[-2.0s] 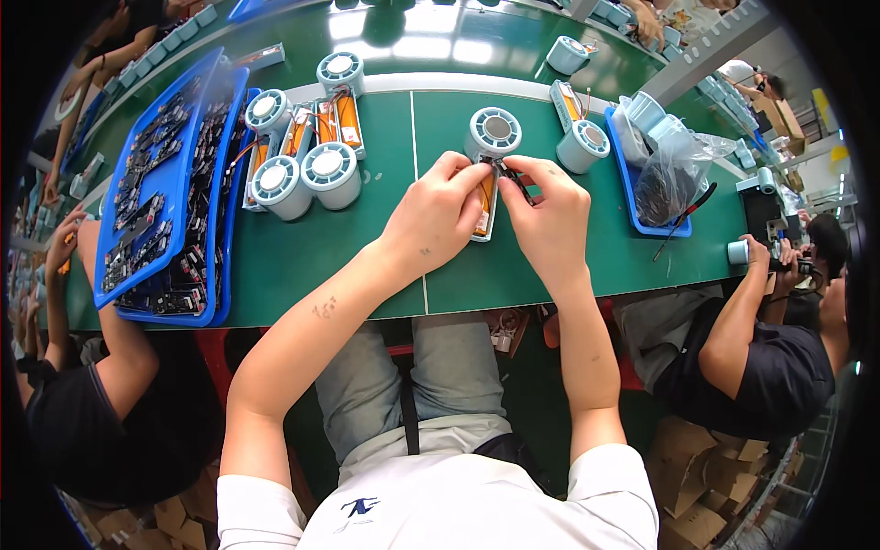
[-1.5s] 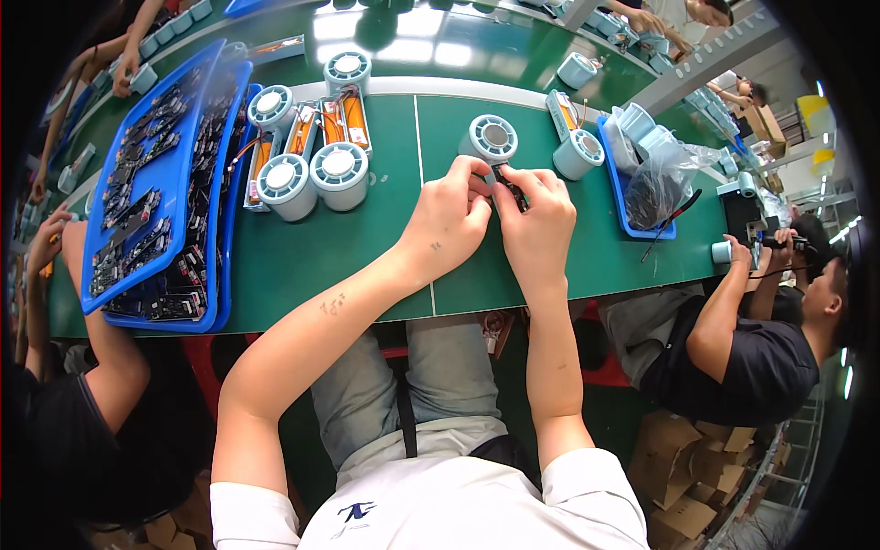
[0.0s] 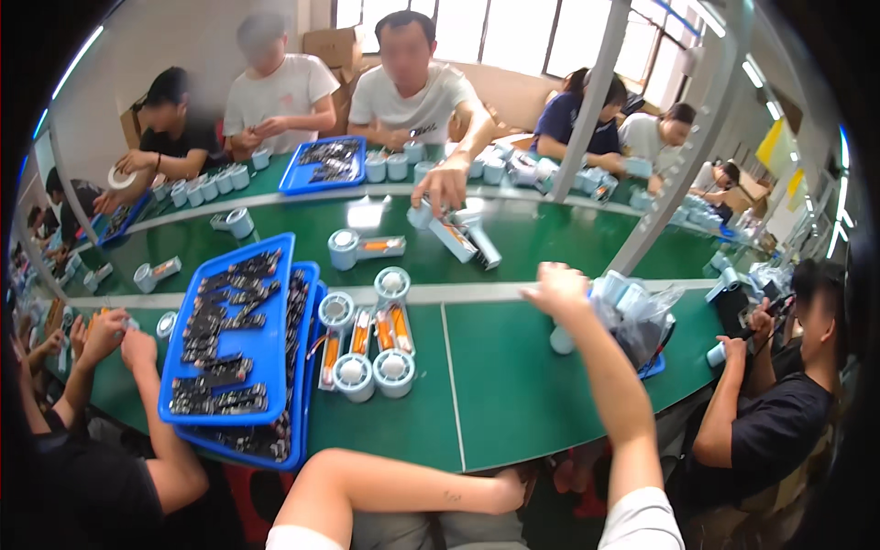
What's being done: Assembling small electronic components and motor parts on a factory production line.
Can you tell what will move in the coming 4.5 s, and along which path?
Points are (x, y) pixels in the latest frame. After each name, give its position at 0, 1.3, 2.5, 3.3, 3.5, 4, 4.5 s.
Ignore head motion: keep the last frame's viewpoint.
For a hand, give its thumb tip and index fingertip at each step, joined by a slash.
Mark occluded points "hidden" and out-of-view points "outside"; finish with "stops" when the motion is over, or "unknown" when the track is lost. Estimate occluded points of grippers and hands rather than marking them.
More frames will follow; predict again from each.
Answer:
light blue fan housing with orange battery: (562, 330) (487, 372) stops
light blue fan housing with orange battery: (437, 228) (473, 272) (428, 330) stops
light blue fan housing with orange battery: (362, 249) (362, 249) (447, 284) (446, 295) (446, 298) (446, 306) (446, 306)
narrow black circuit board: hidden hidden (222, 348) (319, 441) (352, 465) (440, 515) outside
left hand: (501, 502)/(502, 498) (248, 369)/(243, 349) (239, 368)/(226, 344) (444, 481)/(440, 477) (472, 511)/(470, 511) (469, 517)/(471, 500) outside
right hand: (518, 293)/(541, 271) (467, 291)/(478, 288) (440, 283)/(449, 257) outside (638, 538)/(617, 541) outside (516, 446)/(516, 437)

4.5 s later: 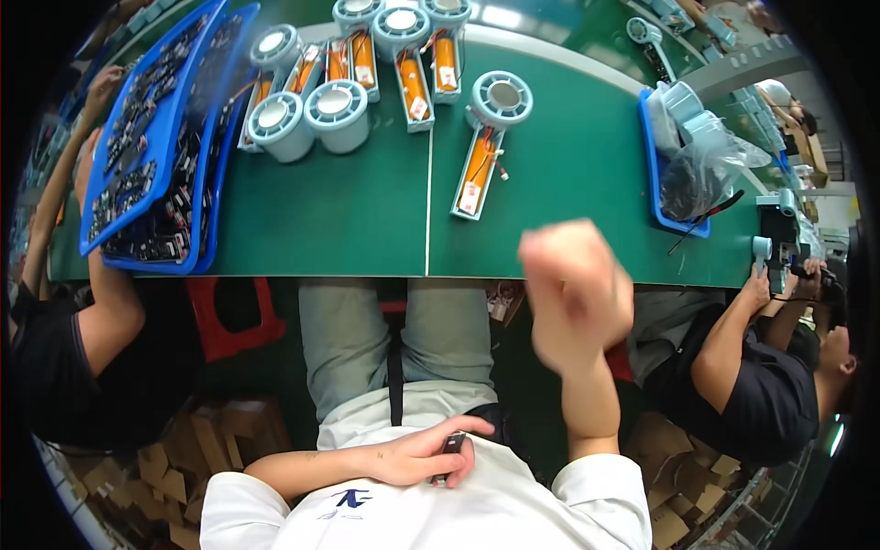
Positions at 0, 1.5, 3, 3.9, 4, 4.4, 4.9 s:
narrow black circuit board: (450, 451) (468, 150) (463, 138) (456, 154) (466, 147) (475, 147) (469, 153)
left hand: (463, 461)/(490, 434) (481, 159)/(484, 120) (462, 154)/(469, 114) (466, 173)/(479, 123) (470, 171)/(480, 122) (474, 171)/(488, 122) (464, 175)/(484, 126)
right hand: (516, 259)/(521, 241) (496, 145)/(501, 136) (508, 126)/(514, 124) (504, 138)/(511, 133) (501, 143)/(508, 136) stops

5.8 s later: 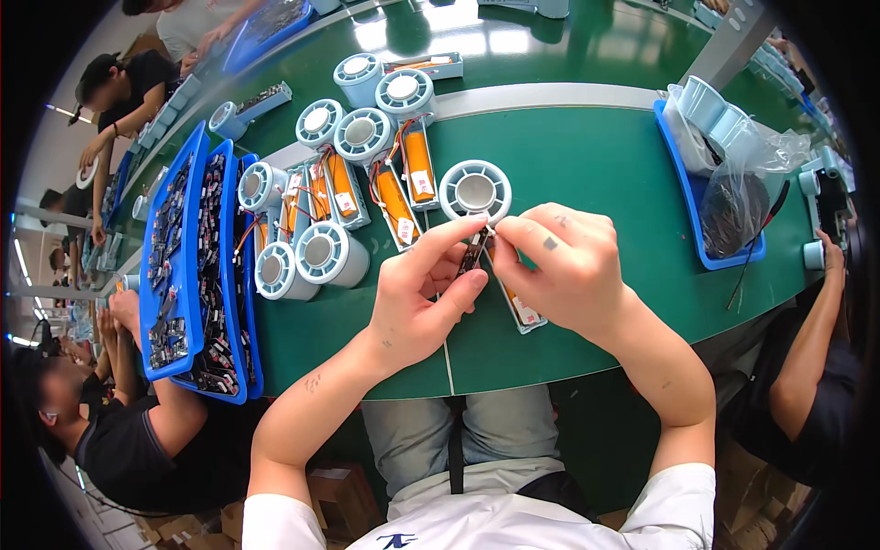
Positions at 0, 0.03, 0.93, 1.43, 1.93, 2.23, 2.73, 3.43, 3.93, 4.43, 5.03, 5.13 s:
light blue fan housing with orange battery: (385, 74) (385, 74) (385, 74) (385, 74) (505, 57) (531, 92) (535, 103) stops
narrow black circuit board: (472, 254) (472, 254) (463, 277) (448, 234) (460, 279) (470, 275) (479, 229) (567, 220) (533, 240) (529, 257) stops
left hand: (475, 278)/(481, 219) (476, 279)/(481, 220) (477, 283)/(486, 230) (461, 249)/(450, 189) (440, 266)/(474, 217) (450, 272)/(482, 216) (448, 212)/(482, 184) (475, 244)/(485, 231) (500, 266)/(498, 256) (511, 271)/(500, 269) (508, 269)/(488, 275) (509, 271)/(498, 261)
right hand: (508, 234)/(502, 225) (509, 235)/(503, 227) (504, 253)/(500, 248) (517, 221)/(488, 192) (509, 68)/(496, 37) (521, 89)/(524, 55) (511, 184)/(513, 199) (537, 194)/(523, 184) (530, 262)/(521, 221) (531, 283)/(518, 253) (535, 285)/(520, 257) (535, 292)/(521, 259)

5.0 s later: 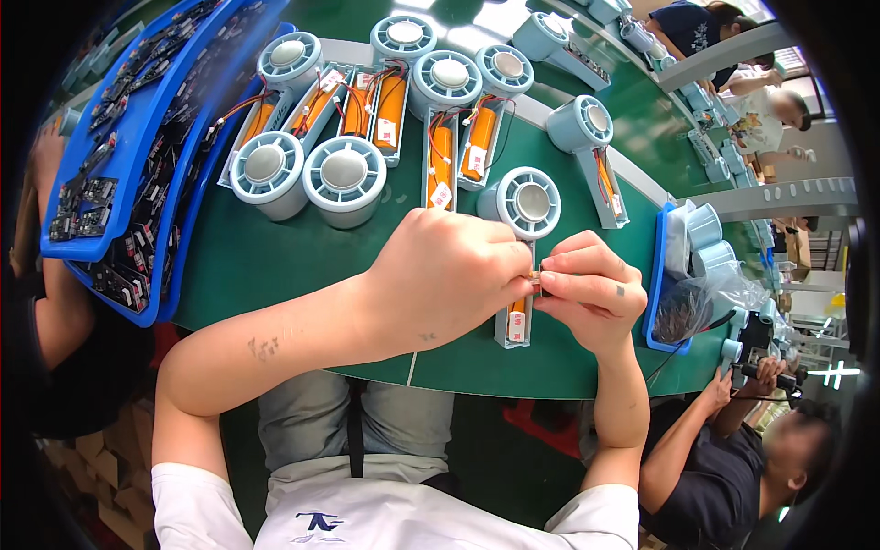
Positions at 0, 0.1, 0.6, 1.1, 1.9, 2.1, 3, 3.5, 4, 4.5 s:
narrow black circuit board: (542, 282) (543, 284) (541, 290) (577, 243) (567, 259) (562, 271) (557, 281) (557, 285) stops
left hand: (518, 282)/(498, 279) (519, 284)/(516, 271) (516, 293)/(516, 276) (502, 264)/(505, 227) (521, 282)/(530, 268) (529, 284)/(531, 270) (530, 286)/(510, 276) (530, 287)/(509, 276) (526, 282)/(518, 271) (527, 286)/(518, 267)
right hand: (527, 305)/(540, 278) (526, 311)/(541, 280) (524, 323)/(539, 286) (552, 254)/(577, 231) (543, 267)/(569, 246) (533, 278)/(564, 257) (532, 290)/(554, 269) (532, 294)/(555, 270) (533, 293)/(554, 272) (529, 295)/(546, 273)

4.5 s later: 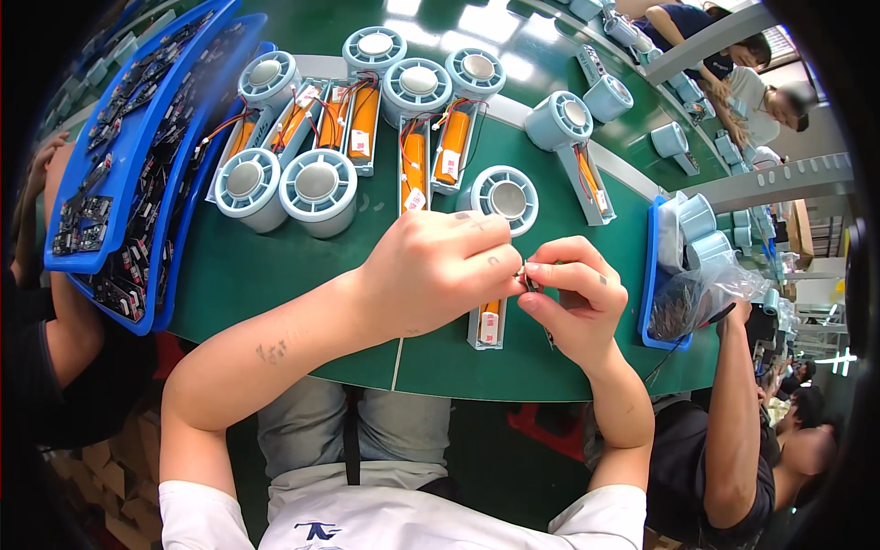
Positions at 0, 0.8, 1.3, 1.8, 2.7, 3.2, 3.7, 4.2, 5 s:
narrow black circuit board: (533, 287) (518, 294) (512, 295) (521, 294) (517, 288) (519, 276) (515, 267) (520, 276) (527, 268)
left hand: (507, 288)/(496, 269) (494, 301)/(485, 278) (498, 296)/(490, 279) (494, 291)/(495, 264) (469, 252)/(480, 239) (463, 254)/(479, 241) (463, 250)/(484, 242) (450, 271)/(483, 246) (471, 279)/(493, 254)
right hand: (512, 298)/(527, 274) (506, 308)/(513, 285) (505, 307)/(512, 288) (506, 298)/(511, 277) (492, 289)/(502, 273) (499, 284)/(508, 265) (500, 278)/(509, 257) (504, 279)/(515, 261) (507, 278)/(518, 255)

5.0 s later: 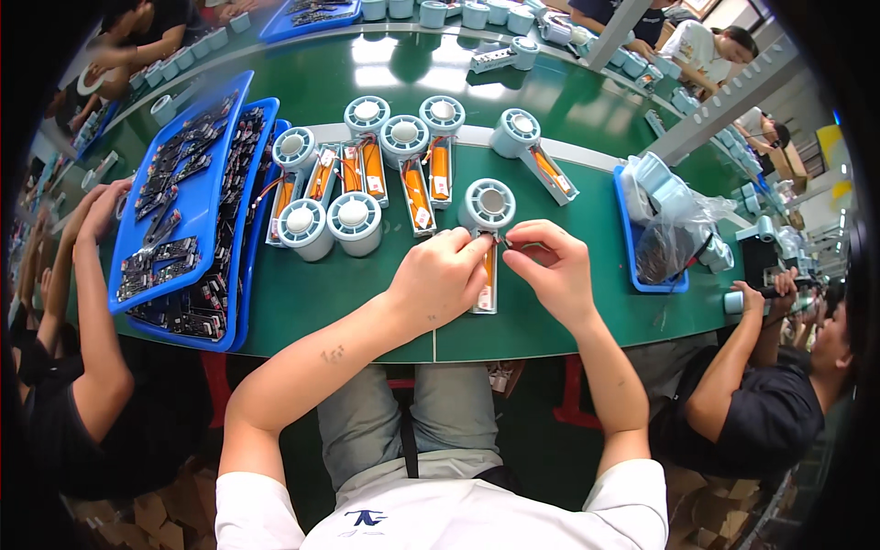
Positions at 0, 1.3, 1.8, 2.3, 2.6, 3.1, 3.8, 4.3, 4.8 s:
light blue fan housing with orange battery: (487, 238) (497, 230) (498, 225) (499, 220) (484, 228) (588, 104) (553, 95) (581, 102) (581, 102)
light blue fan housing with orange battery: (529, 150) (529, 150) (529, 150) (529, 150) (529, 150) (529, 150) (529, 150) (508, 205) (498, 211)
narrow black circuit board: (517, 247) (522, 240) (518, 236) (511, 224) (525, 195) (545, 154) (564, 113) (593, 117) (593, 117)
left hand: (478, 267)/(489, 243) (486, 292)/(490, 270) (486, 295)/(492, 279) (490, 295)/(491, 276) (490, 294)/(489, 276) (499, 298)/(496, 293) (502, 298)/(483, 291) (382, 338)/(365, 337) (178, 264)/(187, 237)
right hand: (505, 259)/(508, 240) (509, 246)/(511, 229) (503, 235)/(511, 218) (496, 231)/(515, 233) (490, 237)/(506, 232) (582, 108)/(584, 118) (544, 106)/(549, 94) (493, 183)/(504, 162) (529, 158)/(524, 153)

